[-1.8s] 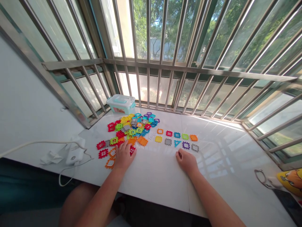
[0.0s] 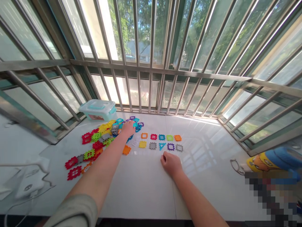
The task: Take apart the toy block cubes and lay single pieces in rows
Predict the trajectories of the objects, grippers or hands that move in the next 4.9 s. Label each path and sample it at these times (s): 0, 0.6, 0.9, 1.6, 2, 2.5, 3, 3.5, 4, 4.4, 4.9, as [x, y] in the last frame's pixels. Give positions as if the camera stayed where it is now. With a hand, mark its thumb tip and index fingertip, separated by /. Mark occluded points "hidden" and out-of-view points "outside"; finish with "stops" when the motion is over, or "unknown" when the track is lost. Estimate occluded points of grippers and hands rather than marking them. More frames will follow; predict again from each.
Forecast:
solid turquoise square tile: [134, 125] [137, 138] [139, 148] [143, 157] stops
left hand: [135, 128]/[135, 123] [134, 127]/[136, 126] [135, 151]/[140, 148] [139, 164]/[143, 158] [139, 163]/[142, 160] [139, 163]/[142, 160] [138, 163]/[142, 158] [139, 163]/[142, 159] [138, 163]/[142, 158] [138, 163]/[143, 158] [137, 162]/[141, 156]

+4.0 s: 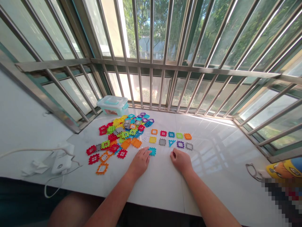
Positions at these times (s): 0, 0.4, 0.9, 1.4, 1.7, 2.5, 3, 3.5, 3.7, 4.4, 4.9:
lime green square tile: [125, 134] [125, 134] [125, 134] [125, 134] [126, 134] [168, 165] [168, 166] [167, 166] [168, 165] [182, 138] [180, 135]
left hand: [149, 156]/[153, 152] [148, 156]/[153, 152] [148, 156]/[151, 150] [127, 137]/[126, 131] [126, 137]/[126, 132] [166, 172]/[166, 169] [147, 170]/[146, 174] [142, 163]/[145, 170] [142, 160]/[145, 169] [143, 157]/[145, 164] [144, 155]/[146, 164]
right hand: [173, 153]/[175, 157] [173, 153]/[175, 157] [173, 153]/[175, 157] [173, 153]/[175, 156] [173, 153]/[175, 156] [173, 153]/[175, 156] [173, 153]/[175, 156] [170, 160]/[171, 158] [166, 172]/[168, 160] [181, 142]/[182, 136] [180, 138]/[180, 133]

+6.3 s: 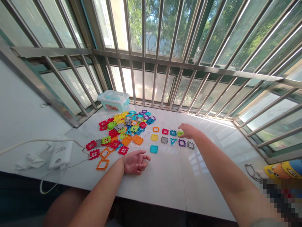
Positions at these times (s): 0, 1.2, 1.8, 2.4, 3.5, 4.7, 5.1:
solid orange square tile: [138, 140] [165, 132] [190, 135] stops
right hand: [180, 137]/[178, 129] [166, 138]/[162, 130] [191, 138]/[187, 131] stops

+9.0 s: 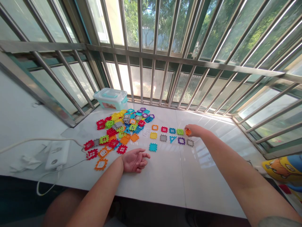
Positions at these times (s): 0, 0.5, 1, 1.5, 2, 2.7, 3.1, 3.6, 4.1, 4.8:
solid orange square tile: [134, 137] [134, 137] [133, 139] [134, 141] [170, 154] [183, 142] [190, 132] stops
right hand: [190, 136]/[185, 130] [173, 130]/[172, 126] [130, 143]/[134, 134] [139, 143]/[137, 137] [176, 155]/[172, 152] [183, 146]/[180, 140] [192, 135]/[189, 129] [190, 134]/[188, 129] [190, 135]/[187, 131] [178, 140]/[175, 137]

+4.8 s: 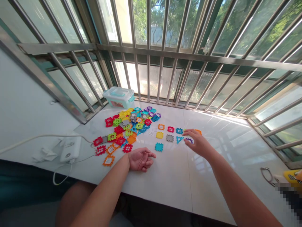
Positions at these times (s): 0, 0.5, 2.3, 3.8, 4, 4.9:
red square window tile: [101, 150] [101, 150] hidden [155, 166] [157, 169] [160, 168]
orange square frame tile: [109, 161] [109, 161] [116, 140] [111, 153] stops
left hand: [151, 153]/[155, 158] [150, 154]/[154, 158] [114, 147]/[111, 142] [154, 165]/[152, 157] [159, 173]/[159, 169] [158, 173]/[158, 165]
right hand: [185, 141]/[183, 138] [161, 177]/[159, 178] [161, 176]/[160, 176] [159, 176]/[159, 171] [163, 171]/[162, 170] [159, 176]/[161, 164]

